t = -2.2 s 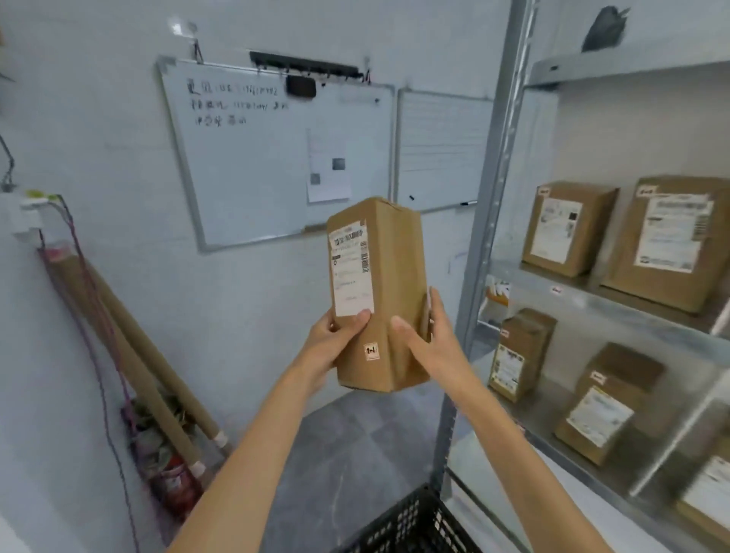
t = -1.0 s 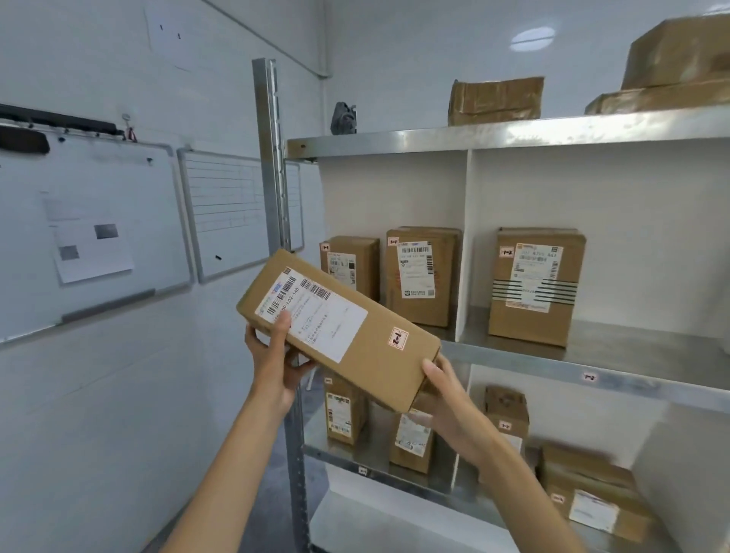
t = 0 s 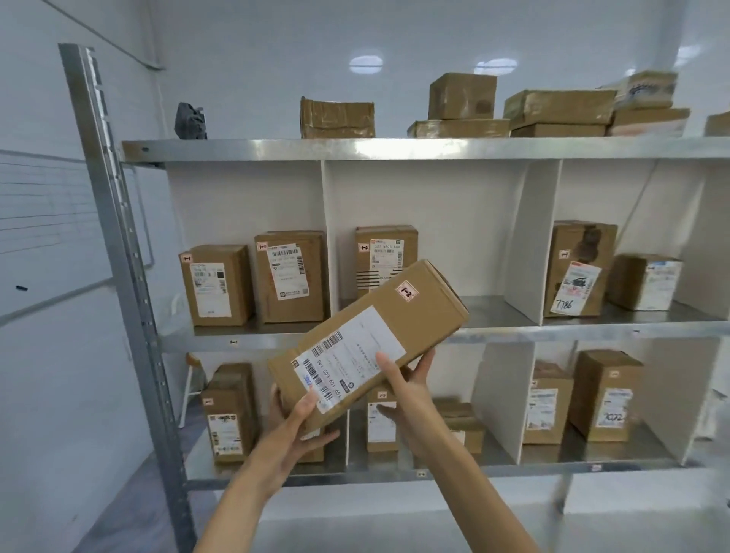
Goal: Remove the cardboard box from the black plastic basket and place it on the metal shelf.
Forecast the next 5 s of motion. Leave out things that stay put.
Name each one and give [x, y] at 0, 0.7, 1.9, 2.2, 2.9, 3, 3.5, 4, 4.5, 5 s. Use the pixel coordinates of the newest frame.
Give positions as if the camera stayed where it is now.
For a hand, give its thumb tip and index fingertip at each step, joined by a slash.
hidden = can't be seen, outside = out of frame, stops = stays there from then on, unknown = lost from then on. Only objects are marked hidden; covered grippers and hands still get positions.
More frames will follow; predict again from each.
tall cardboard box with white label: [367, 344] [467, 343] [481, 268] [475, 266] stops
left hand: [321, 402]/[306, 371] [445, 389]/[429, 348] [477, 296]/[470, 280] [468, 295]/[466, 279] [456, 274]/[451, 254] [441, 266]/[442, 249] [271, 285]/[267, 268] [247, 294]/[185, 271] [244, 290]/[186, 271] [235, 274]/[205, 259]
right hand: [372, 357]/[418, 331] [485, 353]/[505, 308] [501, 276]/[505, 255] [495, 272]/[500, 252] [486, 274]/[493, 249] [468, 275]/[469, 252] [314, 296]/[304, 277] [254, 310]/[251, 285] [238, 320]/[242, 290] [263, 297]/[258, 272]

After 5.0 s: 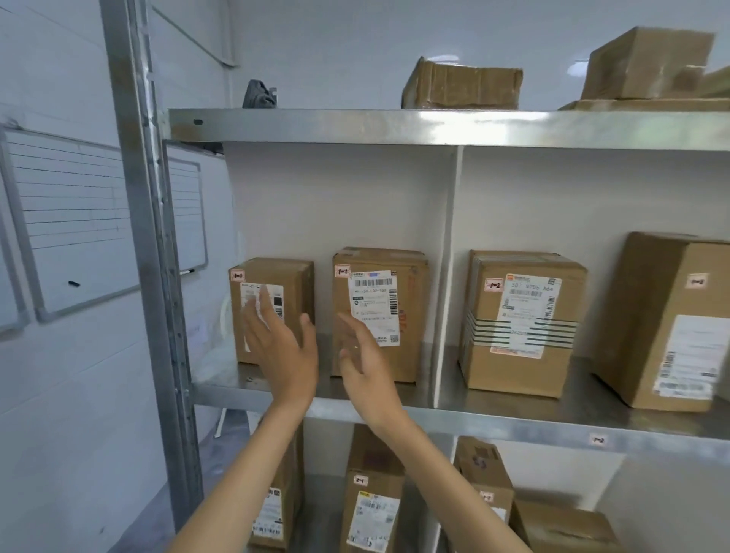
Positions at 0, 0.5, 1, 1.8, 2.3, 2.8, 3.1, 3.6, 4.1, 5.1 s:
cardboard box with striped tape: [521, 323] [521, 323] [505, 322] [471, 319] [450, 324] stops
left hand: [302, 311]/[263, 286] [512, 323]/[514, 290] [529, 358]/[475, 316] [496, 367]/[458, 323] [689, 368]/[695, 330] outside outside outside outside outside
right hand: [342, 351]/[337, 311] [547, 331]/[541, 296] [582, 357]/[574, 325] [565, 377]/[565, 327] outside outside outside outside outside outside

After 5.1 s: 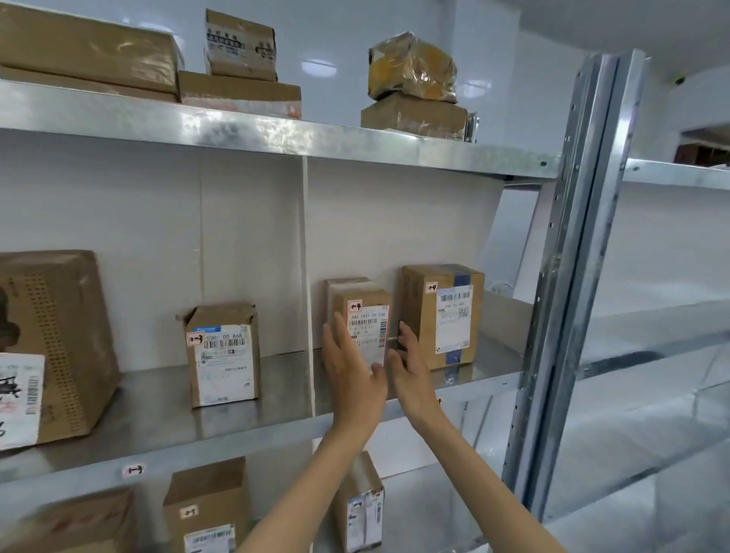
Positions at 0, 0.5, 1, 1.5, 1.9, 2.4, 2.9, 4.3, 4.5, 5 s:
cardboard box marked 7022: [209, 510] [209, 510] [209, 510] [209, 510] [209, 510] [213, 525] [252, 516] [261, 507] stops
left hand: [376, 359]/[336, 312] [372, 363]/[336, 316] [372, 407]/[364, 359] [369, 540]/[375, 494] outside/[274, 534] [178, 547]/[129, 505] outside/[213, 491] outside outside outside
right hand: [392, 348]/[398, 322] [375, 352]/[380, 318] [409, 393]/[406, 358] [410, 508]/[391, 480] outside/[290, 536] [223, 535]/[228, 488] [255, 506]/[261, 468] outside outside outside

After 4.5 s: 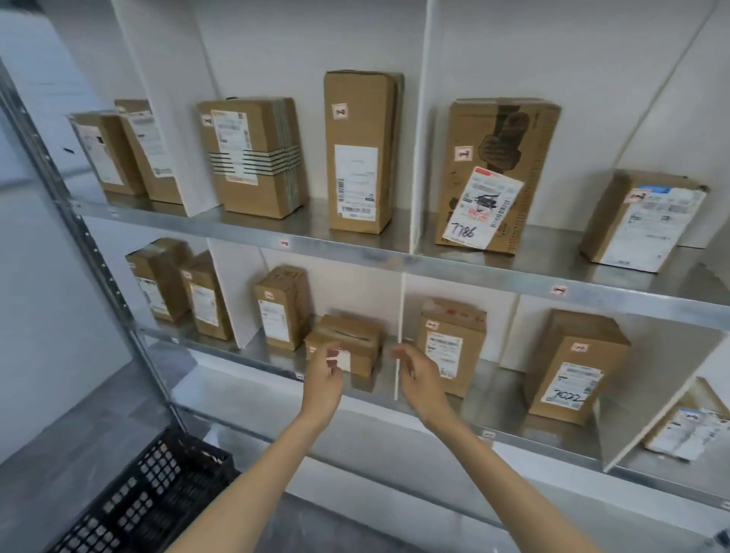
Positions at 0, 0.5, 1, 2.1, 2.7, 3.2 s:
left hand: [338, 368]/[344, 347] [302, 349]/[305, 333] [307, 330]/[311, 323] [287, 295]/[297, 299] [163, 272]/[172, 280] [188, 283]/[173, 259]
right hand: [406, 366]/[387, 351] [360, 357]/[347, 337] [358, 351]/[366, 334] [302, 304]/[298, 303] [185, 289]/[176, 292] [197, 283]/[216, 264]

